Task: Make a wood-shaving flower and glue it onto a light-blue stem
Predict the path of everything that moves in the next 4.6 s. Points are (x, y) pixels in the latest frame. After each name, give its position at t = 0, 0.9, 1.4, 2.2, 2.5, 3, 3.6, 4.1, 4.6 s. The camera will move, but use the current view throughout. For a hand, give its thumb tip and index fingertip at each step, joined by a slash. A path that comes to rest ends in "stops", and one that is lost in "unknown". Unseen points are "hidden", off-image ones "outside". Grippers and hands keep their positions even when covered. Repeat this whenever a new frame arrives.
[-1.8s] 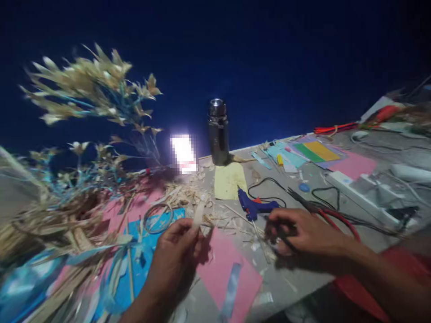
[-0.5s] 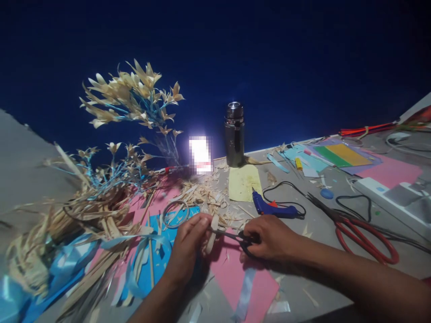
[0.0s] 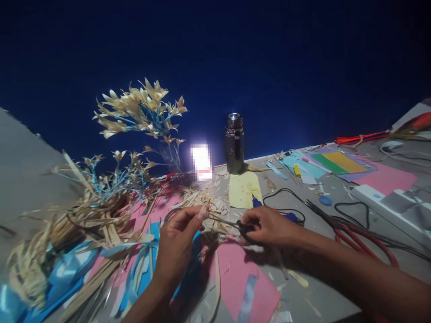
small black scissors: (237, 226) (244, 214) (244, 217) (251, 211) (246, 217) (231, 238) (231, 242) stops
small pale wood-shaving piece: (206, 211) (237, 238) (239, 247) (231, 230) (228, 231) (210, 220) stops
left hand: (207, 211)/(207, 213) (240, 238)/(234, 245) (244, 248)/(235, 253) (236, 238)/(233, 236) (236, 235)/(230, 239) (219, 224)/(211, 228) stops
right hand: (241, 243)/(246, 235) (236, 241)/(239, 225) (237, 251)/(238, 230) (236, 232)/(242, 219) (229, 239)/(237, 226) (228, 254)/(236, 264) (229, 261)/(240, 264) (230, 260)/(242, 266) (228, 262)/(242, 268)

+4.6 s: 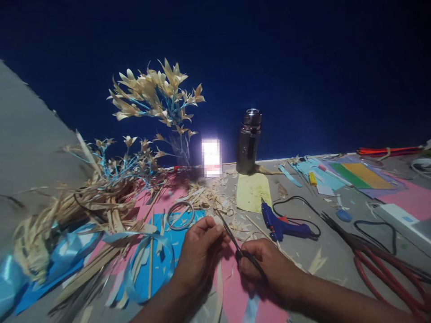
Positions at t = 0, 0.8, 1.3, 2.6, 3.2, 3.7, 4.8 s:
small black scissors: (238, 249) (238, 250) (245, 244) (248, 259) (246, 252) (246, 254) (246, 256)
small pale wood-shaving piece: (218, 222) (217, 222) (218, 229) (218, 244) (218, 230) (218, 231) (217, 234)
left hand: (227, 226)/(219, 232) (227, 229)/(219, 234) (224, 237)/(219, 241) (217, 249)/(216, 244) (217, 231)/(210, 233) stops
right hand: (234, 268)/(247, 277) (234, 272)/(246, 279) (247, 257)/(252, 276) (251, 283)/(265, 284) (249, 275)/(260, 278) (247, 273)/(262, 279) (249, 281)/(263, 280)

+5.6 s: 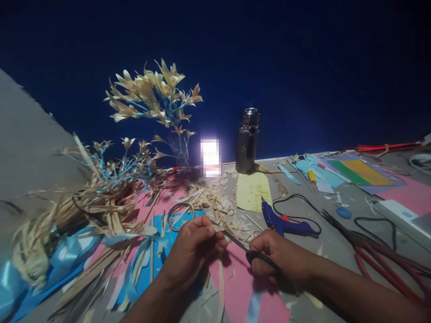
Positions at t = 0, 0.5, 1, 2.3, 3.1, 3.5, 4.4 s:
small black scissors: (246, 251) (248, 252) (247, 253) (256, 226) (243, 250) (245, 252) (246, 252)
small pale wood-shaving piece: (218, 228) (222, 232) (221, 234) (235, 238) (222, 236) (222, 233) (220, 230)
left hand: (219, 228)/(210, 232) (223, 234)/(216, 235) (223, 236)/(214, 238) (240, 240)/(234, 244) (228, 238)/(221, 239) (226, 235)/(218, 240) (221, 230)/(213, 235)
right hand: (247, 273)/(262, 276) (249, 269)/(259, 279) (247, 273)/(264, 279) (238, 256)/(244, 242) (241, 271)/(251, 278) (242, 271)/(252, 281) (242, 275)/(256, 276)

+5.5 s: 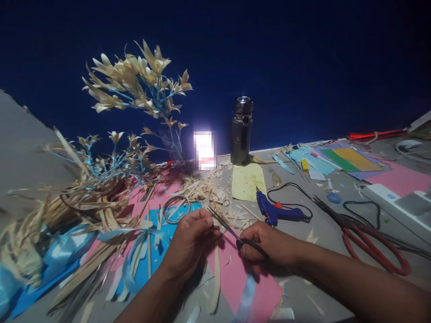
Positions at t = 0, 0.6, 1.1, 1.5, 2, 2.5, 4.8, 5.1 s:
small black scissors: (238, 239) (239, 241) (269, 205) (341, 228) (334, 225) (325, 228) stops
small pale wood-shaving piece: (215, 223) (216, 225) (224, 221) (234, 225) (250, 238) (267, 262) hidden hidden
left hand: (217, 220)/(211, 225) (218, 222)/(208, 231) (224, 221)/(218, 225) (235, 224)/(227, 231) (256, 240)/(243, 244) (268, 262)/(258, 269) (231, 169)/(224, 173) (208, 212)/(202, 212)
right hand: (236, 258)/(249, 264) (238, 263)/(251, 265) (269, 223)/(279, 217) (334, 232)/(352, 242) (336, 240)/(352, 242) (273, 285)/(268, 268) (284, 280)/(297, 298) (280, 268)/(289, 286)

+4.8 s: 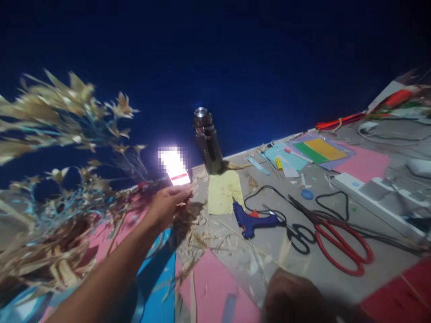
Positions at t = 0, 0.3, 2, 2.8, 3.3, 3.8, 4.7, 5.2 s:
left hand: (197, 192)/(192, 195) (167, 254)/(164, 252) (143, 247)/(147, 264) (197, 243)/(199, 251) (190, 250)/(201, 253) (196, 241)/(196, 245) (180, 236)/(176, 257) (179, 239)/(175, 267)
right hand: (262, 305)/(277, 322) (255, 296)/(266, 313) unknown

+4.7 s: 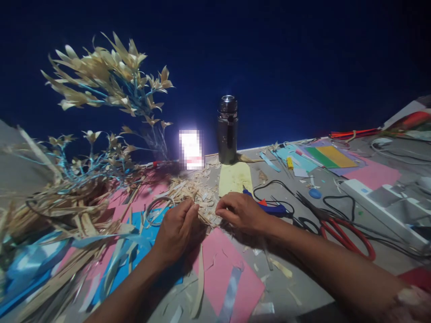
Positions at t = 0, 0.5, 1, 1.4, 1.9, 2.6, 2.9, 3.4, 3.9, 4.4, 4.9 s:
small pale wood-shaving piece: hidden hidden (204, 214) (213, 216) stops
left hand: (197, 204)/(192, 222) (197, 206)/(191, 230) (202, 206)/(202, 217) (214, 215)/(210, 222) (211, 213)/(210, 219) (214, 216)/(217, 218) (217, 216)/(213, 223) (216, 214)/(212, 224) (215, 215)/(214, 227) (216, 215)/(214, 229) (215, 216)/(212, 226)
right hand: (217, 213)/(217, 217) (213, 218)/(216, 229) (216, 211)/(217, 212) (211, 215)/(215, 218) (212, 215)/(214, 216) (213, 219)/(218, 218) (211, 220)/(216, 217) (211, 216)/(215, 217) (210, 218)/(215, 218) stops

